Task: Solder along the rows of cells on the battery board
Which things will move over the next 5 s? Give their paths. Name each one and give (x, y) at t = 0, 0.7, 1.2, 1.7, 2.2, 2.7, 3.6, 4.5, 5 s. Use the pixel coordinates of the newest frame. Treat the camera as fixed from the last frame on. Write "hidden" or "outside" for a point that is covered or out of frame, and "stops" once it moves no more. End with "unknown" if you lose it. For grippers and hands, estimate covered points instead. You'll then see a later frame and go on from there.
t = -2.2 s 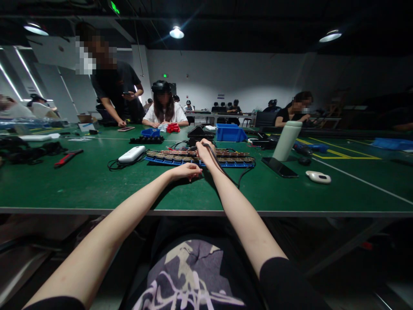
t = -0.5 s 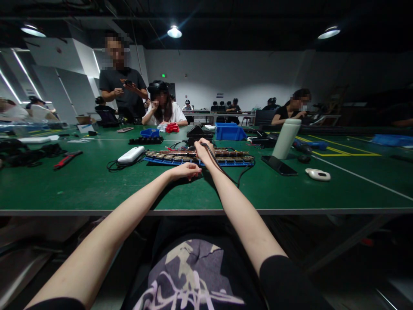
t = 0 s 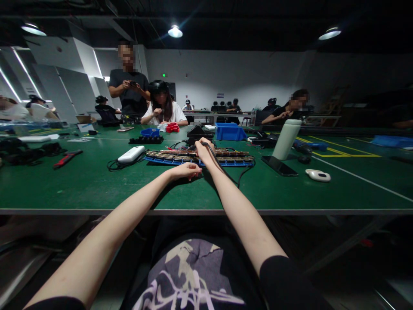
black corded soldering iron: (204, 144) (204, 144) (205, 145) (208, 148) (211, 151) (212, 150) (217, 146) stops

